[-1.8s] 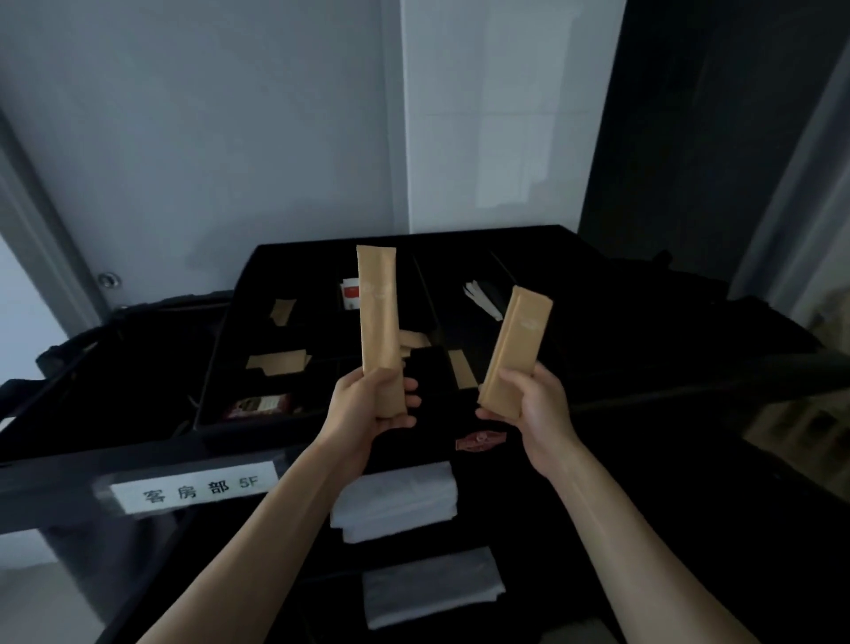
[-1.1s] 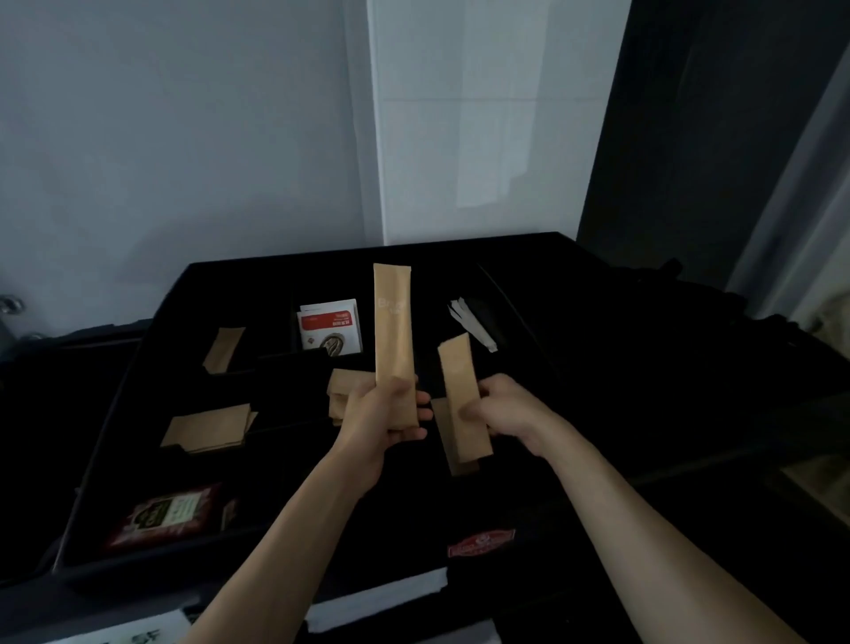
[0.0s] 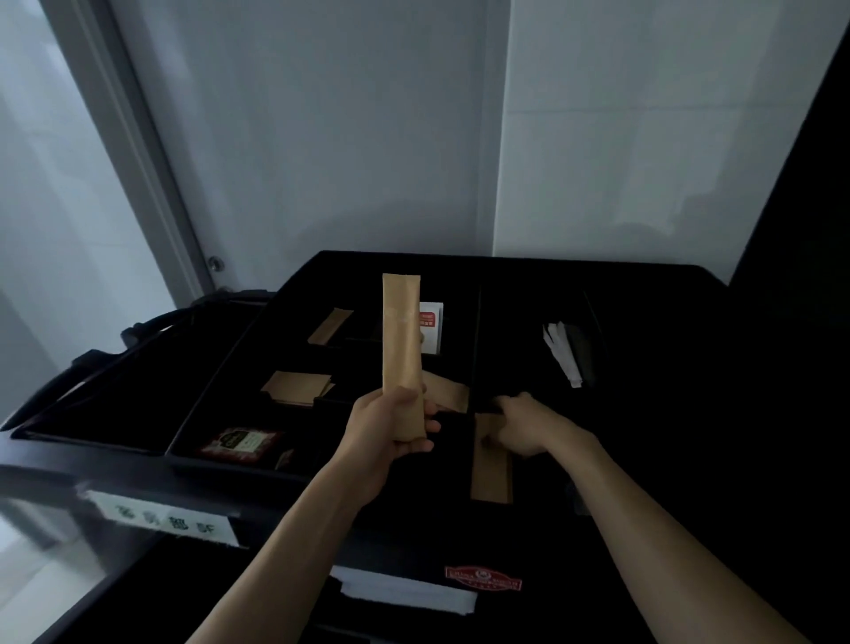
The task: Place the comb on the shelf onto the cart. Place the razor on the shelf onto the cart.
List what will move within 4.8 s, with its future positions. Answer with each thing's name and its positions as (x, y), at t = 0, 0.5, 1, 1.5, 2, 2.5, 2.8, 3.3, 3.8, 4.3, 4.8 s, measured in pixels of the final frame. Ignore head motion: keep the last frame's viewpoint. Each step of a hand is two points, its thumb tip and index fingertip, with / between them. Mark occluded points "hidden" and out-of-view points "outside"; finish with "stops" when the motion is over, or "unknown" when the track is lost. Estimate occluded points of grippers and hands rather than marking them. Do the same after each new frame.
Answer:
long narrow kraft paper packets: (402, 356) (391, 317) (327, 276) (323, 286) (330, 295) (314, 311) (315, 312) (304, 317) (304, 317) hidden hidden
left hand: (415, 393)/(429, 391) (403, 370)/(414, 379) (319, 312)/(307, 287) (315, 301)/(310, 279) (318, 315)/(322, 321) (317, 332)/(316, 336) (319, 334)/(317, 340) (293, 304)/(299, 304) outside unknown
right hand: (489, 432)/(489, 413) (374, 344)/(380, 346) (335, 290)/(328, 289) (334, 284)/(329, 290) (334, 311)/(344, 301) (331, 327)/(330, 330) (329, 330)/(326, 336) (309, 293)/(299, 292) (39, 331)/(9, 332) outside outside

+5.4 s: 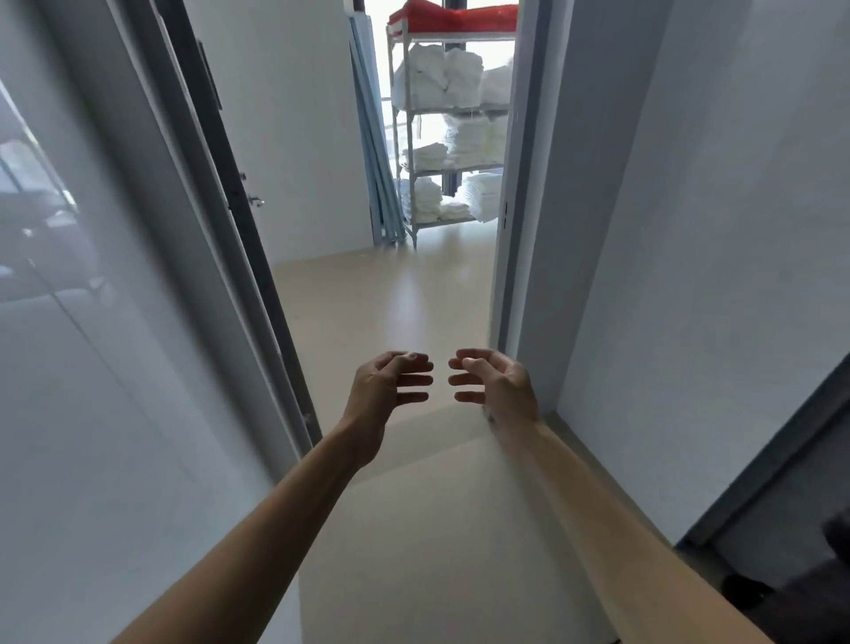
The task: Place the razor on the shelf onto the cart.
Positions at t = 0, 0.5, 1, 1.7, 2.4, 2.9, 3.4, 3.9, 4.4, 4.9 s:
left hand: (405, 359)/(426, 361) (378, 257)/(390, 262) (368, 206)/(379, 209) (394, 164)/(401, 166) (404, 144)/(409, 146) (427, 128)/(432, 130) (459, 127)/(461, 128) (496, 131)/(498, 133) (535, 131)/(536, 133) (572, 139)/(572, 141)
right hand: (468, 359)/(458, 353) (427, 265)/(420, 262) (405, 204)/(399, 202) (419, 168)/(415, 168) (425, 146)/(421, 146) (449, 133)/(446, 132) (476, 130)/(473, 129) (510, 134)/(507, 134) (544, 138)/(542, 137) (572, 146)/(571, 146)

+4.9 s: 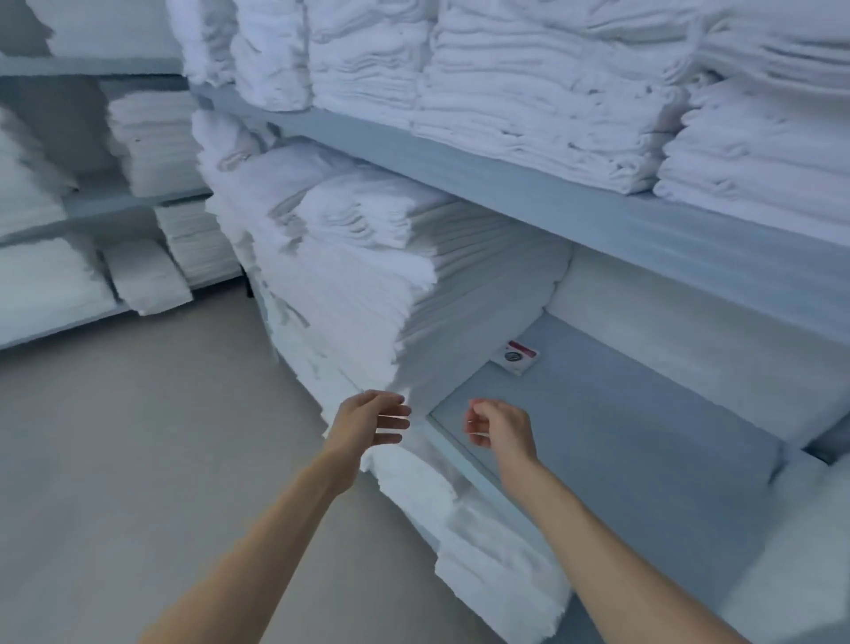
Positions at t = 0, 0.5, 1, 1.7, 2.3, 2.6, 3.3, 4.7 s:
white and red coffee sachets: (514, 356) (514, 356) (514, 356) (514, 356) (519, 354) (511, 359) (530, 408) hidden
left hand: (395, 403)/(403, 407) (459, 361)/(467, 368) (478, 344)/(479, 355) (491, 371)/(494, 376) (487, 376)/(492, 381) (482, 378)/(488, 383) (508, 403)/(516, 405) unknown
right hand: (477, 410)/(469, 414) (531, 397)/(525, 397) (519, 362)/(513, 363) (509, 367)/(514, 363) (517, 362)/(520, 368) (512, 376)/(507, 372) (539, 428)/(532, 430) unknown

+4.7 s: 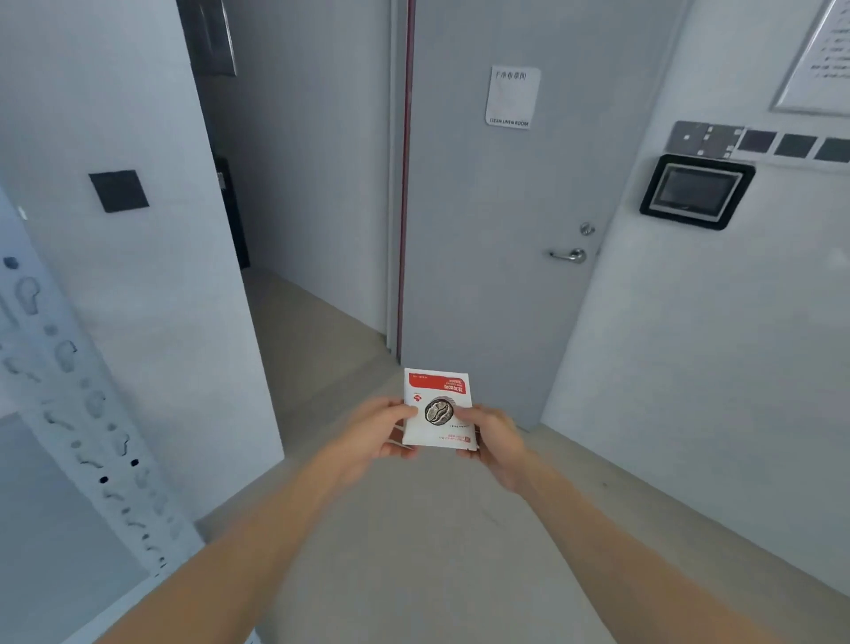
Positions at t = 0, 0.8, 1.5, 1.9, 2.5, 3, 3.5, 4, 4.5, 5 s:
white and red coffee sachets: (438, 409) (471, 245) (382, 201) (343, 180) (309, 159) (280, 152) (256, 140) (232, 128) (199, 126) (164, 123)
left hand: (414, 414)/(418, 415) (460, 252)/(462, 255) (377, 204)/(379, 208) (338, 185)/(340, 187) (304, 162)/(305, 165) (274, 155)/(276, 159) (249, 143)/(251, 147) (225, 130)/(228, 133) (192, 128)/(195, 131) (159, 126)/(161, 129)
right hand: (452, 416)/(443, 415) (476, 253)/(470, 257) (387, 210)/(382, 213) (348, 187)/(345, 189) (313, 164)/(310, 167) (286, 158)/(285, 160) (261, 145)/(260, 147) (236, 132)/(235, 135) (203, 130)/(201, 133) (163, 126)/(162, 128)

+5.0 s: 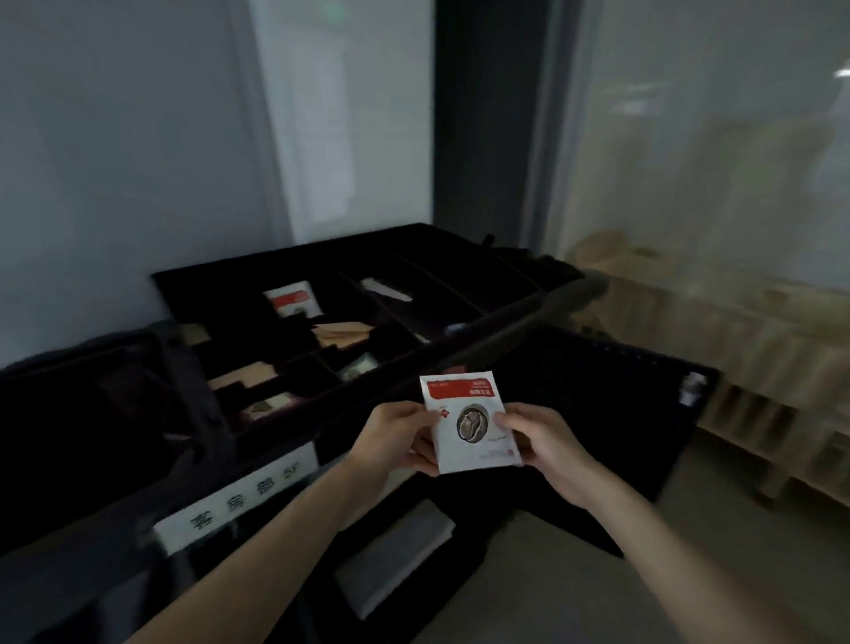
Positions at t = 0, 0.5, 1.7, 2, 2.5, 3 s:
white and red coffee sachets: (470, 422) (311, 400) (309, 265) (298, 288) (304, 299) (304, 302)
left hand: (435, 420)/(441, 430) (272, 414)/(283, 422) (287, 268)/(292, 270) (279, 284)/(282, 287) (294, 286)/(278, 265) (299, 307)/(289, 295)
right hand: (494, 419)/(483, 424) (336, 386)/(326, 392) (326, 265)/(323, 264) (318, 286)/(314, 290) (311, 293)/(307, 280) (311, 301)/(301, 289)

